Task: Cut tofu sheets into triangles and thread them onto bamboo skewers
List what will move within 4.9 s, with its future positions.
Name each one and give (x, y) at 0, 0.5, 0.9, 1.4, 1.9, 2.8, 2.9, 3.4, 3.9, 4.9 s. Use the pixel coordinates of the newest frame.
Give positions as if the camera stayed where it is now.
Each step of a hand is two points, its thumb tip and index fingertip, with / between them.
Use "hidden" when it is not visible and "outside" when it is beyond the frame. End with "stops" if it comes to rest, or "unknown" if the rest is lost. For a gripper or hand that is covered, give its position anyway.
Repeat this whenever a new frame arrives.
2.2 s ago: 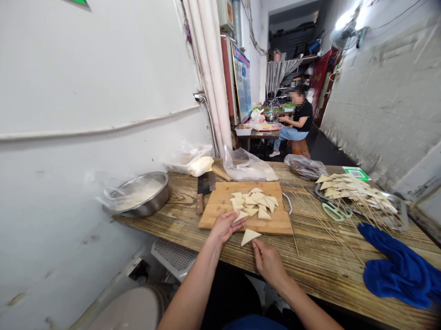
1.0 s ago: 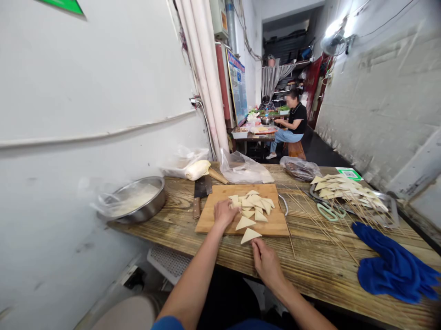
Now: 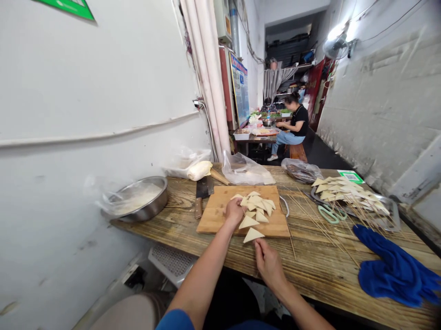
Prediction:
tofu triangle: (238, 201) (233, 208) (231, 212) (232, 211) (231, 212) (236, 215) (237, 215) (240, 216) stops
left hand: (246, 207)/(245, 200) (231, 208)/(232, 209) (231, 207)/(234, 209) (233, 207)/(235, 211) (233, 208)/(235, 212) (239, 211)/(241, 216) (239, 212)/(241, 216) (239, 211)/(243, 217) (244, 220)/(246, 220) (241, 213)/(243, 213)

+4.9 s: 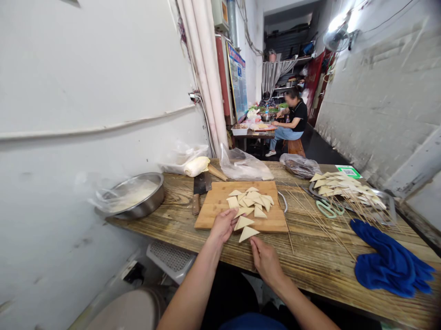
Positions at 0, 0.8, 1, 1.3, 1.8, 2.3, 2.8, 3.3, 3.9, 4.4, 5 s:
bamboo skewer with tofu triangles: (245, 224) (280, 206) (315, 185) (368, 176) (359, 187) (349, 184) (349, 184) (349, 184) hidden hidden hidden
bamboo skewer: hidden hidden hidden hidden hidden hidden (311, 209) (300, 209) (265, 209) (253, 217) (255, 221)
tofu triangle: (240, 212) (274, 195) (309, 174) hidden hidden hidden hidden hidden hidden hidden hidden
tofu triangle: hidden (233, 203) (233, 203) (233, 203) (233, 203) (233, 203) (233, 203) (234, 204) (222, 206) (218, 203) (218, 203)
right hand: (253, 242)/(247, 240) (292, 227)/(286, 230) (325, 204)/(322, 208) (378, 188)/(378, 193) (368, 202)/(375, 199) (327, 202)/(332, 206) (314, 220)/(311, 221) (303, 214)/(304, 213) (274, 216)/(268, 212) (262, 224)/(254, 219) (265, 228)/(258, 223)

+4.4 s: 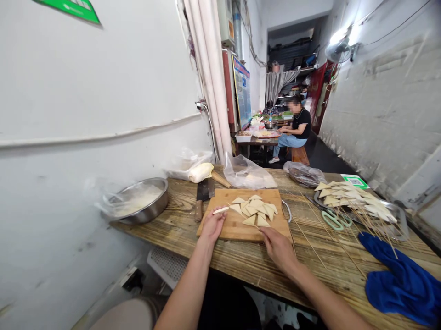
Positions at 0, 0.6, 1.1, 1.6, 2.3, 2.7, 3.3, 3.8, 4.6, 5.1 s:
bamboo skewer: (256, 226) (258, 230) (252, 235) (250, 237) (248, 239) (247, 237) (239, 236) (238, 231) (241, 228) (258, 218)
tofu triangle: (220, 211) (221, 210) (222, 207) (224, 209) (226, 210) (226, 211) (225, 210) (225, 210) (234, 212) (257, 212)
left hand: (223, 212)/(221, 207) (223, 212)/(223, 204) (221, 208)/(222, 207) (220, 209)/(221, 207) (223, 209)/(225, 208) (223, 209)/(226, 208) (222, 209)/(223, 208) (224, 208)/(225, 208) (232, 211)/(235, 210) (238, 210)/(239, 208)
right hand: (266, 234)/(257, 228) (268, 239)/(261, 233) (261, 245)/(254, 236) unknown

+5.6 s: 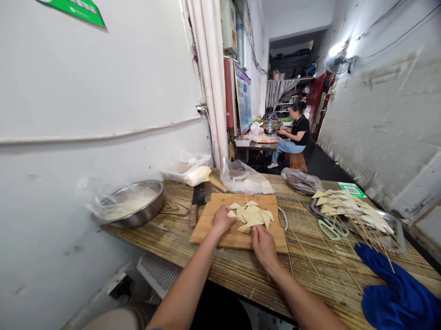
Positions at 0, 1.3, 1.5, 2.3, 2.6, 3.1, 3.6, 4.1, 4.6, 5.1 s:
bamboo skewer: (254, 226) (237, 235) (237, 235) (237, 235) (238, 234) (237, 233) (239, 231) (257, 218) (267, 212) (244, 228)
tofu triangle: (254, 221) (238, 236) (238, 236) (238, 236) (239, 235) (238, 233) (239, 232) (258, 217) (267, 211) (244, 228)
tofu triangle: (232, 214) (222, 212) (223, 211) (227, 214) (228, 215) (227, 213) (225, 215) (252, 206) (265, 200) (239, 218)
tofu triangle: hidden hidden hidden hidden hidden hidden hidden (238, 223) (246, 226) (228, 213)
left hand: (237, 218)/(231, 211) (220, 211)/(220, 209) (221, 211)/(221, 209) (224, 213)/(225, 210) (226, 215)/(226, 211) (226, 212)/(228, 211) (224, 211)/(227, 210) (235, 215)/(236, 210) (248, 231)/(243, 228) (228, 213)/(227, 212)
right hand: (255, 228)/(251, 233) (241, 243)/(239, 248) (242, 243)/(239, 248) (241, 243)/(237, 247) (241, 241)/(238, 246) (241, 242)/(237, 244) (242, 242)/(237, 242) (258, 225)/(253, 229) (267, 219)/(262, 220) (248, 235)/(244, 238)

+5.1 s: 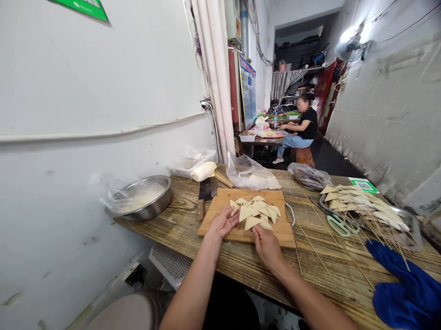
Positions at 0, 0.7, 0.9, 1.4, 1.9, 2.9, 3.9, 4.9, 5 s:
bamboo skewer: (251, 223) (243, 229) (243, 230) (242, 232) (243, 231) (244, 226) (246, 224) stops
tofu triangle: (251, 223) (245, 231) (245, 231) (244, 232) (245, 233) (248, 230) (248, 228) stops
tofu triangle: (245, 214) (238, 222) (238, 223) (238, 225) (239, 225) (241, 222) (242, 219) (243, 219) (245, 217)
left hand: (235, 208)/(233, 207) (230, 206)/(228, 205) (227, 206)/(229, 205) (225, 206)/(227, 205) (230, 208)/(231, 209) (236, 209)/(239, 209) (242, 212)/(240, 209) (241, 210)/(241, 210) (243, 213)/(245, 211)
right hand: (255, 230)/(250, 232) (249, 238)/(245, 243) (248, 239)/(245, 243) (249, 240)/(245, 245) (249, 240)/(245, 244) (251, 237)/(247, 240) (253, 235)/(249, 240) (253, 234)/(249, 238) (254, 234)/(249, 236)

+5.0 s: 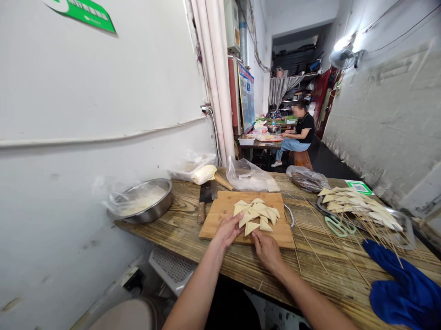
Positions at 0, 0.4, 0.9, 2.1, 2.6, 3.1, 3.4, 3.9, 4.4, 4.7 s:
bamboo skewer: (248, 224) (248, 223) (252, 220) hidden (355, 201) stops
bamboo skewer: hidden hidden hidden (326, 228) (326, 228) (315, 235) (321, 234) (277, 219) (265, 222) (262, 221)
tofu triangle: hidden hidden hidden (267, 226) (267, 226) (267, 226) (267, 226) (254, 219) (243, 206) (240, 207)
left hand: (244, 214)/(246, 212) (250, 219)/(249, 217) (256, 226)/(255, 225) (236, 225)/(235, 225) (237, 225)/(236, 224) (251, 232)/(252, 225) (274, 229)/(262, 221) (254, 225)/(255, 213) (239, 209)/(241, 205) (233, 208)/(235, 205)

